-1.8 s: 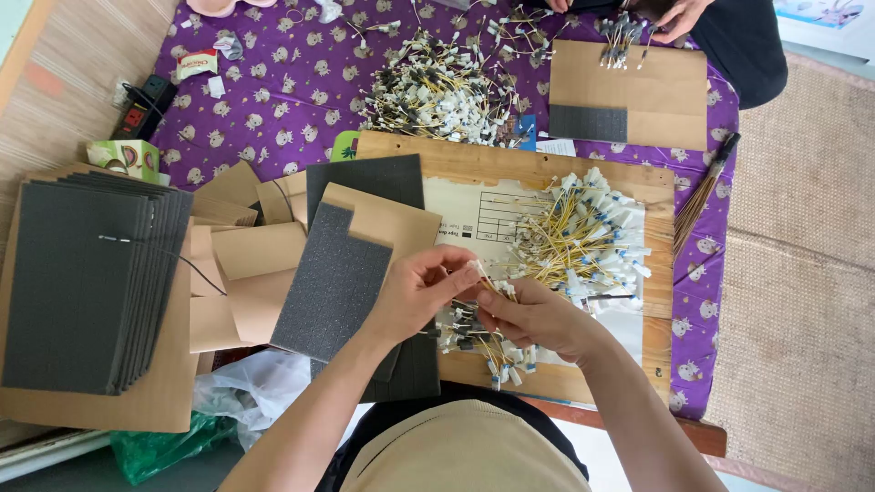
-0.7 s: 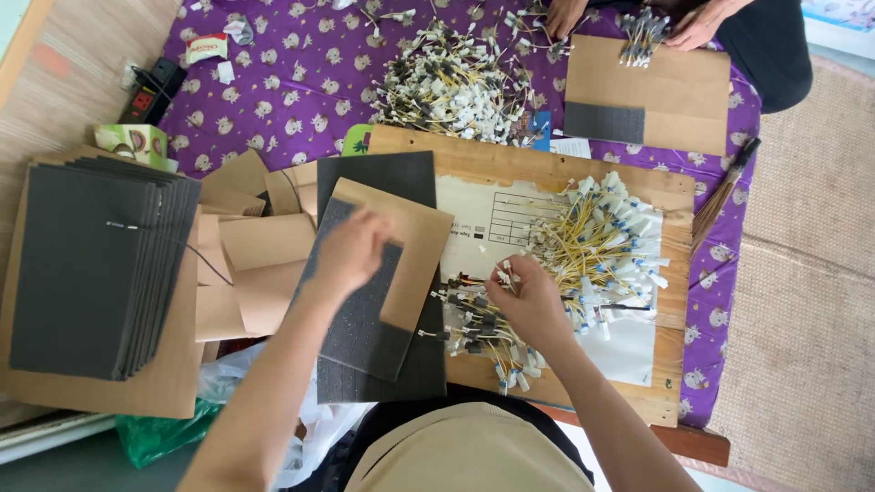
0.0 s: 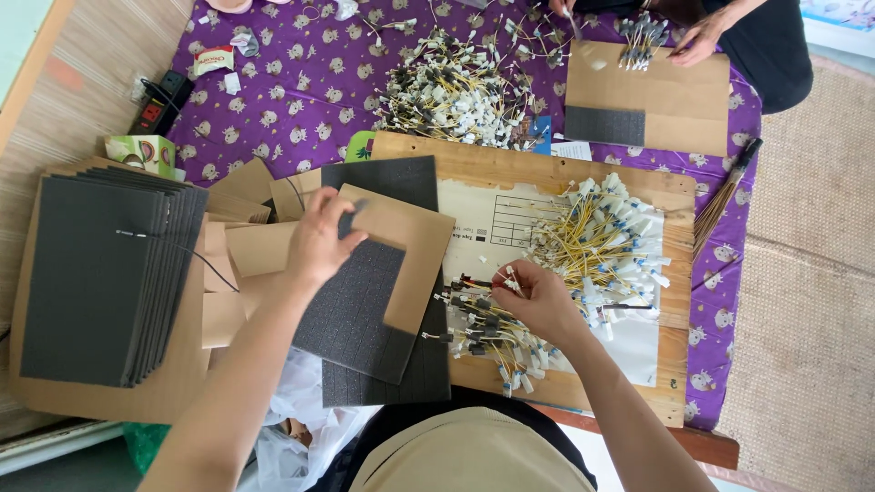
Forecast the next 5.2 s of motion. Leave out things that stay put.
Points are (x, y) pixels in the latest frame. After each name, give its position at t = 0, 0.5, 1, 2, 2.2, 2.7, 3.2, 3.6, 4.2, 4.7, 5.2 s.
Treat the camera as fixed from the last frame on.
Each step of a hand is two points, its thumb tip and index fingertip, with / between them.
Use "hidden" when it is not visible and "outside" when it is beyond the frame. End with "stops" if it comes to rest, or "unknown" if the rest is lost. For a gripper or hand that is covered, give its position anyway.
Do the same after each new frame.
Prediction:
small bunch of yellow wires with white connectors: (511, 282) (509, 279) (509, 279) (534, 281) (541, 284) (527, 295) (523, 294) (519, 296) (559, 288) (501, 279) (500, 281)
small grey foam strip: (357, 209) (472, 297) (479, 294) (493, 284) (496, 308) (483, 297) (484, 316) hidden hidden hidden hidden
left hand: (362, 236)/(348, 216) (464, 308)/(462, 304) (475, 298)/(468, 301) (463, 268)/(497, 278) (491, 309)/(496, 291) (457, 277)/(482, 271) (491, 332)/(495, 282) (487, 319)/(493, 311) (489, 306)/(482, 288) (460, 274)/(458, 275) (362, 235)/(374, 210)
right hand: (496, 295)/(496, 283) (494, 297)/(495, 282) (494, 295)/(494, 282) (504, 294)/(505, 288) (505, 294)/(509, 290) (504, 308)/(501, 302) (497, 311)/(499, 316) (491, 314)/(491, 315) (541, 282)/(524, 288) (478, 288)/(476, 295) (487, 294)/(493, 284)

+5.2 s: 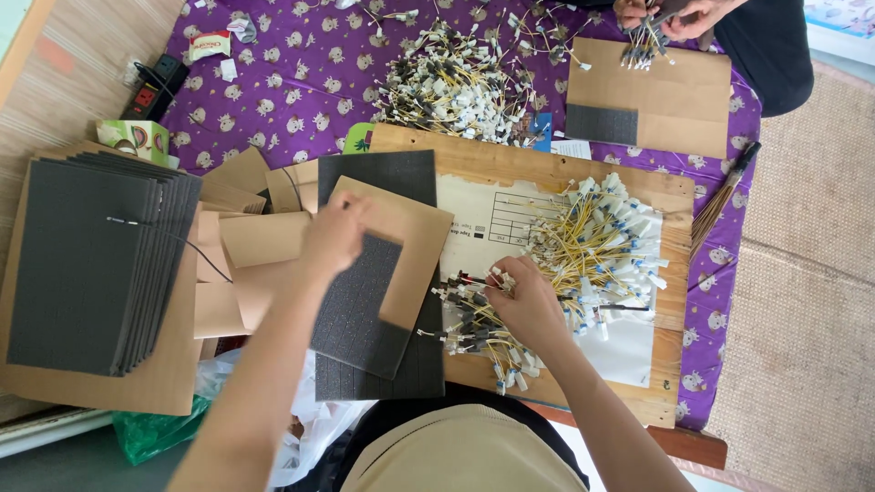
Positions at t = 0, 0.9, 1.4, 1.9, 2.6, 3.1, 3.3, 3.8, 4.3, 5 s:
small bunch of yellow wires with white connectors: (499, 280) (511, 275) (502, 275) (508, 273) (524, 272) (518, 274) (515, 275) (543, 272) (483, 284) (484, 288)
small grey foam strip: hidden (439, 267) (475, 288) (477, 290) (480, 293) (472, 278) (470, 280) hidden hidden hidden
left hand: (360, 230)/(372, 205) (426, 269)/(411, 255) (470, 294)/(465, 294) (484, 276)/(481, 299) (478, 279)/(492, 271) (445, 260)/(462, 247) (465, 292)/(462, 243) (486, 304)/(483, 291) (457, 275)/(460, 275) (342, 238)/(353, 201)
right hand: (486, 293)/(492, 283) (498, 295)/(497, 284) (493, 284)/(488, 276) (495, 286)/(493, 280) (493, 286)/(496, 280) (486, 289)/(491, 285) (488, 288)/(491, 284) (537, 248)/(520, 244) (488, 292)/(470, 267) (495, 294)/(481, 269)

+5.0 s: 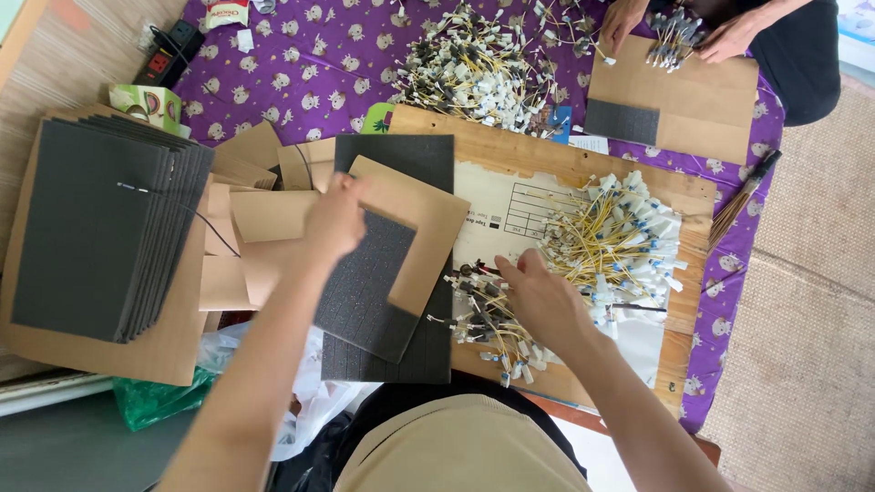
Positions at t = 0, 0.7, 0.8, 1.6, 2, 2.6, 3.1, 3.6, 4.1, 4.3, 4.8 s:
small bunch of yellow wires with white connectors: (503, 283) (514, 281) (515, 278) (516, 280) (516, 280) (517, 281) (516, 276) (534, 282) (548, 285) (550, 290) (565, 282)
small grey foam strip: (347, 183) (356, 178) (399, 198) (490, 283) (490, 283) (491, 281) (495, 272) (500, 262) (505, 283) (506, 272) (518, 292)
left hand: (361, 222)/(374, 185) (367, 186)/(344, 184) (396, 211)/(386, 210) (491, 286)/(486, 285) (492, 284)/(486, 284) (498, 277)/(488, 285) (504, 271)/(489, 284) (478, 250)/(498, 276) (507, 295)/(508, 253) (505, 276)/(504, 244) (518, 310)/(527, 260)
right hand: (514, 290)/(501, 264) (505, 284)/(498, 249) (507, 283)/(498, 255) (508, 284)/(499, 268) (510, 285)/(499, 267) (510, 286)/(498, 269) (512, 290)/(500, 264) (511, 277)/(510, 274) (517, 281)/(515, 281) (519, 285)/(518, 283) (522, 290)/(523, 292)

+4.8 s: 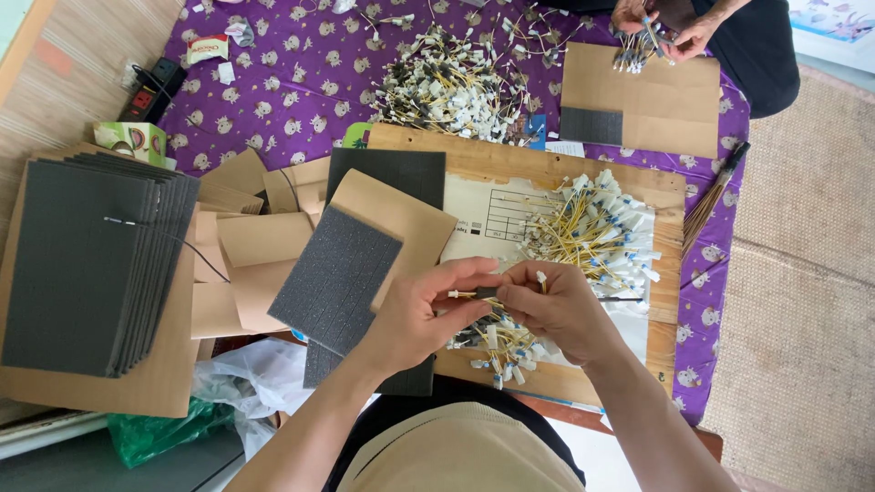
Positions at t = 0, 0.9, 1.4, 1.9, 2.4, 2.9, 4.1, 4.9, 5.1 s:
small bunch of yellow wires with white connectors: (539, 282) hidden hidden (555, 339) (590, 334) (579, 346) (530, 344) (491, 278) (500, 280)
bundle of foam-wrapped yellow wires: (498, 339) (498, 339) (493, 337) (498, 341) (502, 343) (464, 174) hidden outside outside
left hand: (493, 311)/(497, 262) (471, 315)/(472, 307) (468, 351)/(480, 309) (467, 352)/(471, 328) (462, 338)/(468, 325) (417, 213)/(390, 186) (416, 138)/(419, 133) (464, 274)/(465, 280) (473, 284)/(474, 282)
right hand: (499, 293)/(500, 294) (526, 317)/(519, 313) (521, 310)/(517, 314) (543, 338)/(547, 341) (595, 346)/(586, 338) (553, 346)/(543, 341) (521, 348)/(514, 338) (494, 284)/(485, 285) (503, 282)/(500, 274)

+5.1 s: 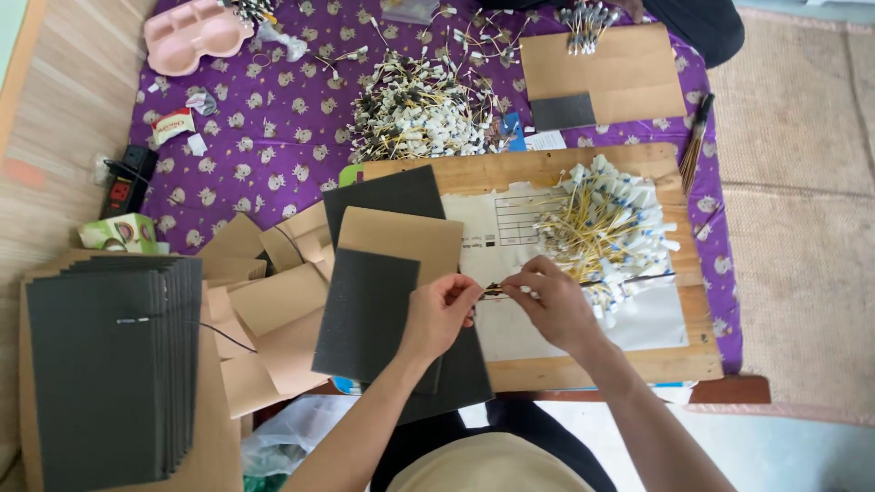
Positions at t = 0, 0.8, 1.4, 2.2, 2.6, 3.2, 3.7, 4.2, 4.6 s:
grey foam sheet on brown backing paper: (387, 298) (380, 273) (382, 285) stops
black foam sheet: (406, 294) (397, 274) (392, 287) (390, 281) stops
small bunch of yellow wires with white connectors: (506, 290) (496, 287) (498, 289) (499, 288) (506, 287) (507, 285) (509, 286) (521, 299) (530, 305)
small grey foam strip: hidden hidden (435, 317) (464, 306) (480, 300) (482, 294) (480, 291) (477, 287) (480, 299)
left hand: (479, 292)/(480, 291) (421, 331)/(415, 303) (425, 332)/(430, 317) (433, 349)/(414, 329) (474, 304)/(469, 301) (483, 297)/(477, 299) (490, 288)/(477, 298) (440, 264)/(481, 279) (482, 304)/(472, 273)
right hand: (509, 292)/(506, 284) (486, 286)/(485, 280) (485, 285)/(485, 283) (492, 291)/(486, 283) (494, 290)/(488, 282) (496, 288)/(490, 284) (498, 289)/(496, 280) (494, 301)/(494, 299) (499, 301)/(498, 299)

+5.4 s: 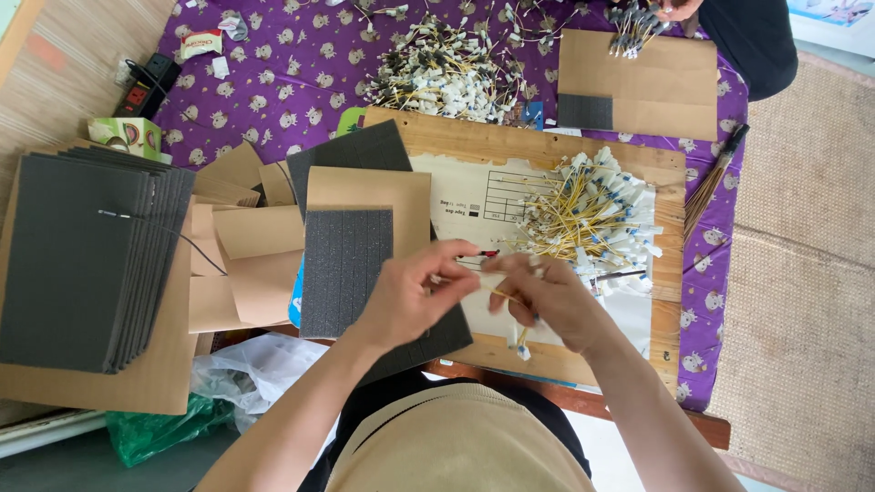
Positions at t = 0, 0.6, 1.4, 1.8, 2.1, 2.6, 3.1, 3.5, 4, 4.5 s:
small bunch of yellow wires with white connectors: (530, 265) (527, 267) (494, 258) (497, 257) (500, 257) (500, 260) (502, 257) (502, 256) (500, 257) (515, 261)
small grey foam strip: hidden hidden hidden hidden hidden (484, 295) (499, 283) (474, 265) (476, 260) (474, 248)
left hand: (474, 289)/(482, 252) (520, 265)/(526, 241) (430, 278)/(430, 285) (429, 357)/(410, 359) (446, 361)/(423, 350) (486, 295)/(490, 261) (497, 290)/(491, 287) (471, 270)/(468, 275) (476, 255)/(466, 274) (443, 229)/(477, 241)
right hand: (503, 264)/(482, 271) (502, 275)/(498, 291) (475, 264)/(475, 251) (477, 263)/(478, 251) (480, 263)/(478, 252) (481, 266)/(478, 254) (478, 260)/(480, 237) (484, 263)/(479, 250) (489, 267)/(481, 250) (494, 258)/(493, 260)

